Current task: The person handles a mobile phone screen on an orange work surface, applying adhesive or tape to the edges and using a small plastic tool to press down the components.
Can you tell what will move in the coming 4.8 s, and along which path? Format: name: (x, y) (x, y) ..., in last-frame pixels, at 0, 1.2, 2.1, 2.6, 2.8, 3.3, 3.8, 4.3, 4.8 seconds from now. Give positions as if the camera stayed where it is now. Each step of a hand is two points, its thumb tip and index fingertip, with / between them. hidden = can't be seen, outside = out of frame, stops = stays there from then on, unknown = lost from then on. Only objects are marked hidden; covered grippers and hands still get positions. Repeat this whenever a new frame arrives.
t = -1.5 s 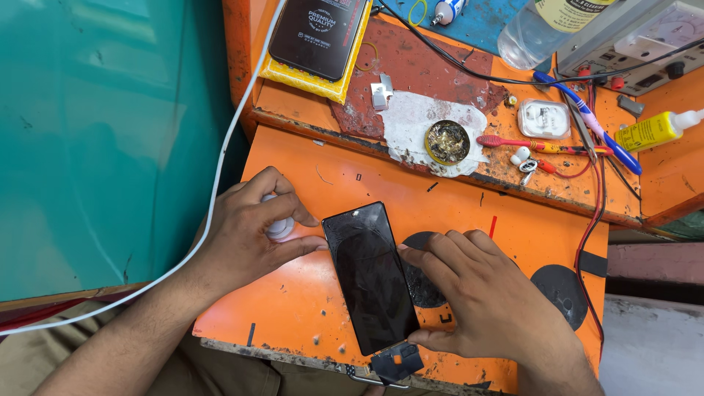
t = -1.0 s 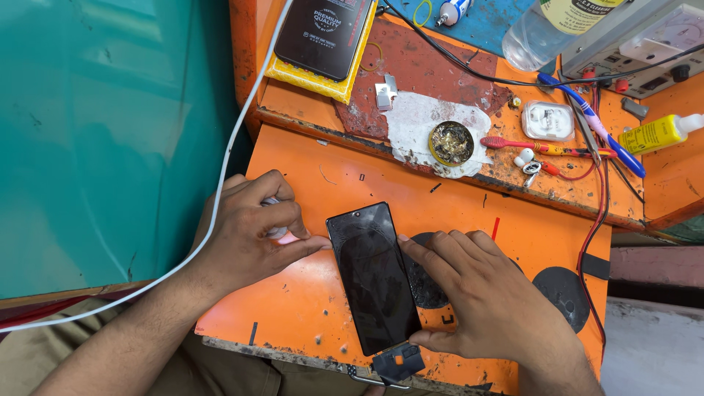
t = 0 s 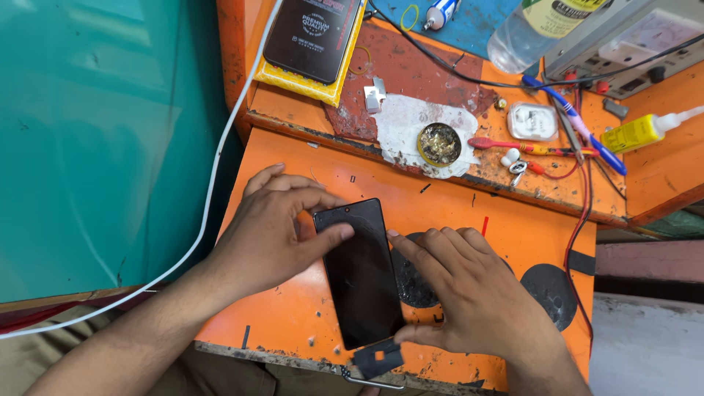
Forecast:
black phone screen: (359, 273) (342, 275) (347, 282) (340, 284) (344, 275) (387, 264) (394, 253) (403, 247) (413, 239)
small wire spool with blue and yellow label: hidden (295, 223) (300, 227) (303, 225) (297, 222) (301, 220) (313, 231) (321, 252) (331, 261)
left hand: (346, 242)/(338, 202) (332, 222)/(332, 221) (337, 228)/(338, 214) (335, 226)/(335, 219) (337, 221)/(339, 206) (346, 246)/(333, 199) (331, 236)/(326, 172) (341, 264)/(339, 182) (338, 275)/(349, 229)
right hand: (398, 338)/(403, 237) (434, 277)/(413, 254) (390, 258)/(409, 270) (411, 293)/(439, 294) (396, 261)/(399, 268) (401, 245)/(414, 270) (417, 233)/(423, 264) (429, 231)/(428, 258) (443, 224)/(433, 245)

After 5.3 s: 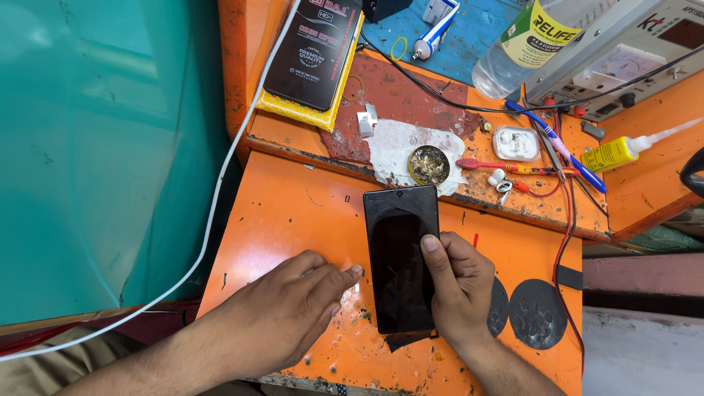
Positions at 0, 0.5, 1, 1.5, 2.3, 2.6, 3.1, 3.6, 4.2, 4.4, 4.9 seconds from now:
black phone screen: (404, 259) (442, 243) (395, 259) (373, 277) (361, 303) (361, 284) (353, 285) (346, 286) (340, 284) (335, 278) (325, 276)
small wire spool with blue and yellow label: (304, 261) (286, 243) (297, 256) (236, 206) stops
left hand: (331, 314)/(353, 269) (303, 237)/(311, 213) (338, 290)/(314, 209) (347, 336)/(323, 288) (364, 341)/(379, 310) (358, 316)/(373, 312) (352, 315)/(379, 325) (345, 308)/(373, 323) (342, 299)/(371, 315) (337, 288)/(366, 307) (328, 282)/(357, 299)
right hand: (431, 242)/(422, 265) (472, 225)/(463, 251) (422, 248)/(418, 274) (404, 270)/(415, 300) (394, 287)/(409, 309) (408, 270)/(406, 272) (424, 256)/(414, 243) (424, 283)/(407, 273) (422, 323)/(400, 315) (424, 326)/(404, 317) (440, 345)/(419, 345)

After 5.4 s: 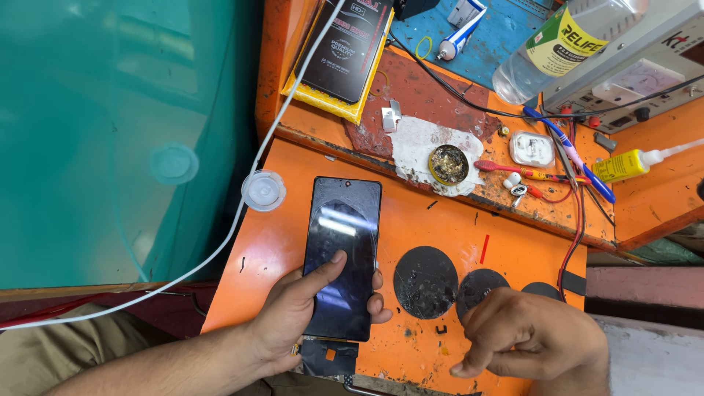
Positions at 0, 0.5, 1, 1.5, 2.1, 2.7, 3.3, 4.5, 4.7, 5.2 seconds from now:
black phone screen: (342, 257) (330, 246) (321, 237) (361, 261) (371, 265) (370, 266) (361, 262) (341, 249) stops
small wire spool with blue and yellow label: (263, 190) (263, 190) (263, 190) (263, 190) (263, 190) (279, 196) (289, 199) (303, 209) (301, 200) (299, 194)
left hand: (340, 253)/(371, 272) (330, 243)/(367, 265) (314, 235)/(358, 257) (359, 263)/(386, 293) (363, 266)/(391, 301) (361, 265)/(392, 298) (354, 259)/(385, 283) (334, 239)/(375, 266) stops
right hand: (481, 363)/(471, 375) (500, 373)/(492, 390) (568, 300)/(552, 325) (474, 242)/(455, 239) (459, 237)/(452, 221) (494, 267)/(481, 254) (504, 305)/(485, 292) (568, 316)/(548, 302) (581, 316)/(559, 302) (592, 288)/(568, 278)

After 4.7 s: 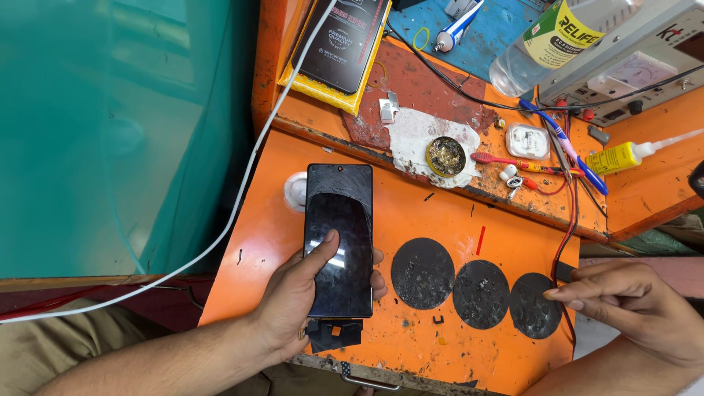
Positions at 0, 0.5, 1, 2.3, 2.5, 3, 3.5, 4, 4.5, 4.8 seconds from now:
small wire spool with blue and yellow label: (298, 191) (297, 185) (302, 194) (303, 200) (287, 210) (286, 233) stops
left hand: (331, 229)/(372, 257) (330, 231)/(372, 256) (332, 234)/(376, 267) (298, 215)/(376, 253) (293, 219)/(364, 240) (304, 221)/(368, 240) (304, 219)/(367, 242) (302, 218)/(369, 252) (301, 216)/(366, 241) (309, 221)/(370, 247)
right hand: (575, 309)/(554, 295) (587, 281)/(564, 271) (613, 238)/(591, 268) (423, 289)/(402, 280) (425, 299)/(406, 297) (435, 323)/(419, 324) (442, 342)/(422, 346) (446, 351)/(426, 362) (494, 239)/(503, 233) (507, 207)/(513, 214)

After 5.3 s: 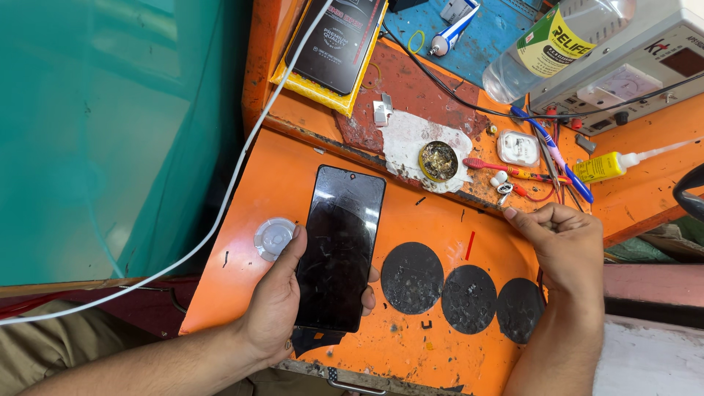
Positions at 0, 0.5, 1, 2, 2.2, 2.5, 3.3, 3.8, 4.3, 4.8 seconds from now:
black phone screen: (339, 249) (339, 248) (343, 248) (374, 273) (385, 280) (394, 237) (387, 226) (398, 223) (412, 219) (428, 218)
small wire spool with blue and yellow label: (276, 239) (288, 221) (292, 246) (292, 246) (300, 257) (298, 253) (304, 228) (322, 242) (328, 268) (320, 296)
left hand: (299, 228)/(362, 255) (299, 226)/(365, 259) (313, 235)/(369, 254) (301, 256)/(284, 235) (316, 272)/(325, 213) (309, 260)/(322, 209) (316, 230)/(323, 208) (321, 241)/(332, 211) (326, 269)/(348, 241) (312, 287)/(337, 274)
right hand: (515, 213)/(521, 220) (530, 209)/(538, 223) (607, 233)/(582, 236) (402, 271)/(397, 247) (410, 269)/(402, 246) (390, 225)/(385, 195) (381, 218)/(384, 197) (394, 213)/(397, 198) (410, 211)/(414, 195) (427, 207)/(432, 191)

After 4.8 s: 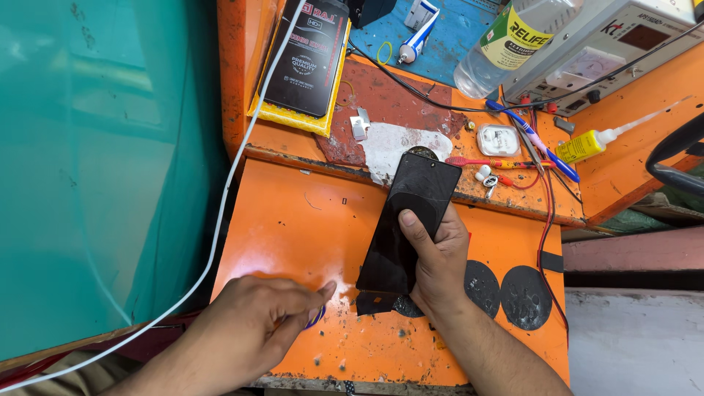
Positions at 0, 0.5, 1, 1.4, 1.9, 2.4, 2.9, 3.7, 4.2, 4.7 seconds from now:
black phone screen: (408, 224) (409, 225) (413, 222) (420, 218) (462, 190) (510, 187) (491, 189) (478, 194) (455, 209) (440, 224)
small wire spool with blue and yellow label: (313, 316) (307, 385) (292, 353) (279, 326) (261, 291) (263, 261) (263, 268) (267, 261) (269, 270) (260, 274)
left hand: (307, 307)/(329, 291) (300, 386)/(311, 377) outside/(311, 386) outside (265, 300)/(265, 248) (265, 277)/(266, 257) (265, 276)/(257, 255) (265, 274)/(256, 261) (266, 276)/(261, 258) (268, 283)/(267, 248)
right hand: (405, 215)/(408, 199) (407, 214)/(408, 199) (411, 211)/(413, 196) (420, 205)/(419, 194) (475, 171)/(469, 167) (535, 172)/(514, 174) (512, 175)/(500, 169) (497, 182)/(487, 176) (465, 201)/(461, 191) (446, 219)/(447, 205)

